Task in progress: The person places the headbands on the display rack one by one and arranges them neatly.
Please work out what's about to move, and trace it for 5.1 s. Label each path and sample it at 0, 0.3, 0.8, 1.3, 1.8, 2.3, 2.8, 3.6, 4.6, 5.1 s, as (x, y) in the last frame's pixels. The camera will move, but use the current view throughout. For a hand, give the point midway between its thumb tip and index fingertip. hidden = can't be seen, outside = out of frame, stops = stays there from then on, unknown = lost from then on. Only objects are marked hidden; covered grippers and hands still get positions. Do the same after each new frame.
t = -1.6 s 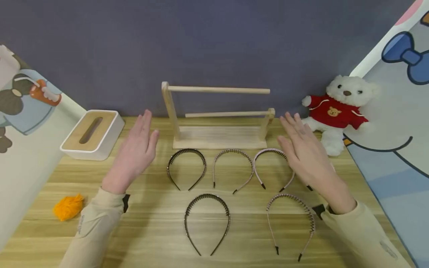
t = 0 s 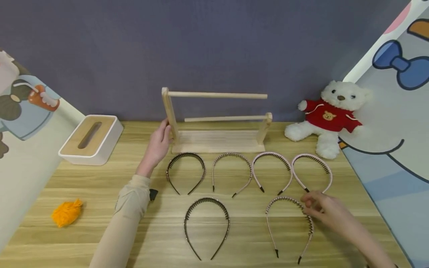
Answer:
pink beaded toothed headband: (290, 226) (290, 226) (292, 224) (290, 210) (291, 180) (284, 154) (283, 136) (275, 111) (235, 100) (213, 100)
right hand: (305, 209) (305, 209) (308, 209) (313, 198) (316, 173) (307, 151) (306, 134) (294, 108) (245, 95) (221, 95)

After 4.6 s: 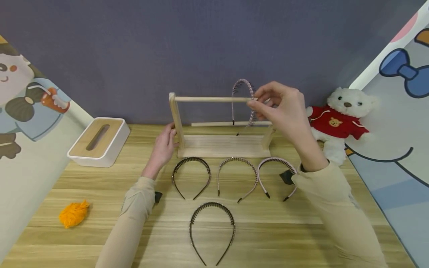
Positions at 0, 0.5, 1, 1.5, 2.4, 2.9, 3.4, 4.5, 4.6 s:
pink beaded toothed headband: (243, 105) (222, 104) (202, 102) (186, 108) (187, 115) stops
right hand: (253, 100) (230, 100) (207, 98) (188, 104) (185, 109) (186, 108) (192, 114) (216, 164) (219, 172)

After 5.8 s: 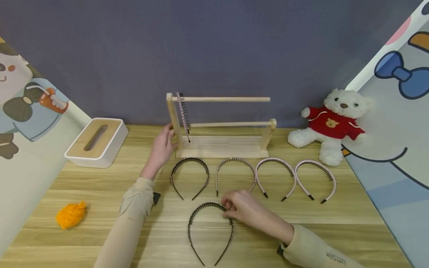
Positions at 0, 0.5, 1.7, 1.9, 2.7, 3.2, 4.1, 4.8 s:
black rhinestone toothed headband: (210, 231) (213, 233) (220, 217) (223, 211) (240, 184) (254, 170) (278, 143) (281, 127)
right hand: (224, 214) (224, 214) (235, 197) (238, 192) (257, 170) (273, 158) (300, 133) (302, 117)

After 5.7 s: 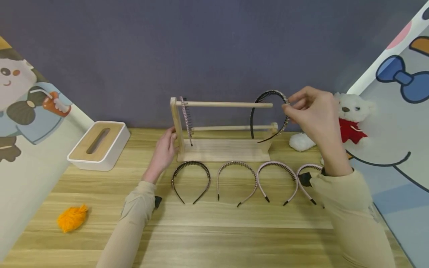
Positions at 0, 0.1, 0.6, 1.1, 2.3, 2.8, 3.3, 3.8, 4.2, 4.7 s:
black rhinestone toothed headband: (270, 115) (265, 114) (247, 111) (228, 104) (205, 112) (203, 116) (206, 120) stops
right hand: (289, 102) (285, 101) (263, 97) (242, 92) (211, 103) (204, 108) (204, 108) (223, 105) (245, 110) (277, 118)

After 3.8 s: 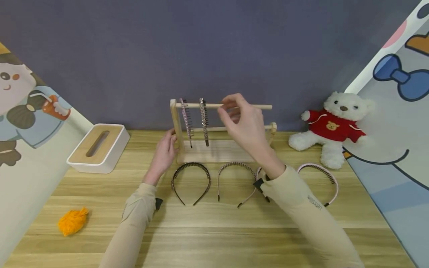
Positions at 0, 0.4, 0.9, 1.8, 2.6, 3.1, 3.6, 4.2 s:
right hand: (222, 106) (244, 110) (276, 118) (312, 141) (332, 171) (333, 174) (334, 178) (336, 176)

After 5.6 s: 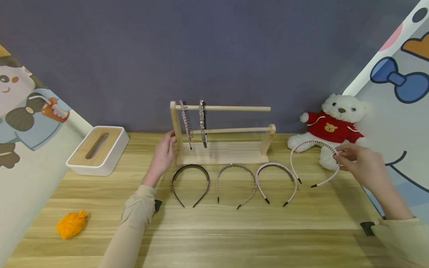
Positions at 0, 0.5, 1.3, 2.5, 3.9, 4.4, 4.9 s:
light pink toothed headband: (315, 163) (311, 152) (296, 136) (276, 120) (238, 111) (224, 110) (219, 119)
right hand: (339, 156) (338, 147) (322, 134) (298, 121) (251, 118) (233, 117) (224, 126)

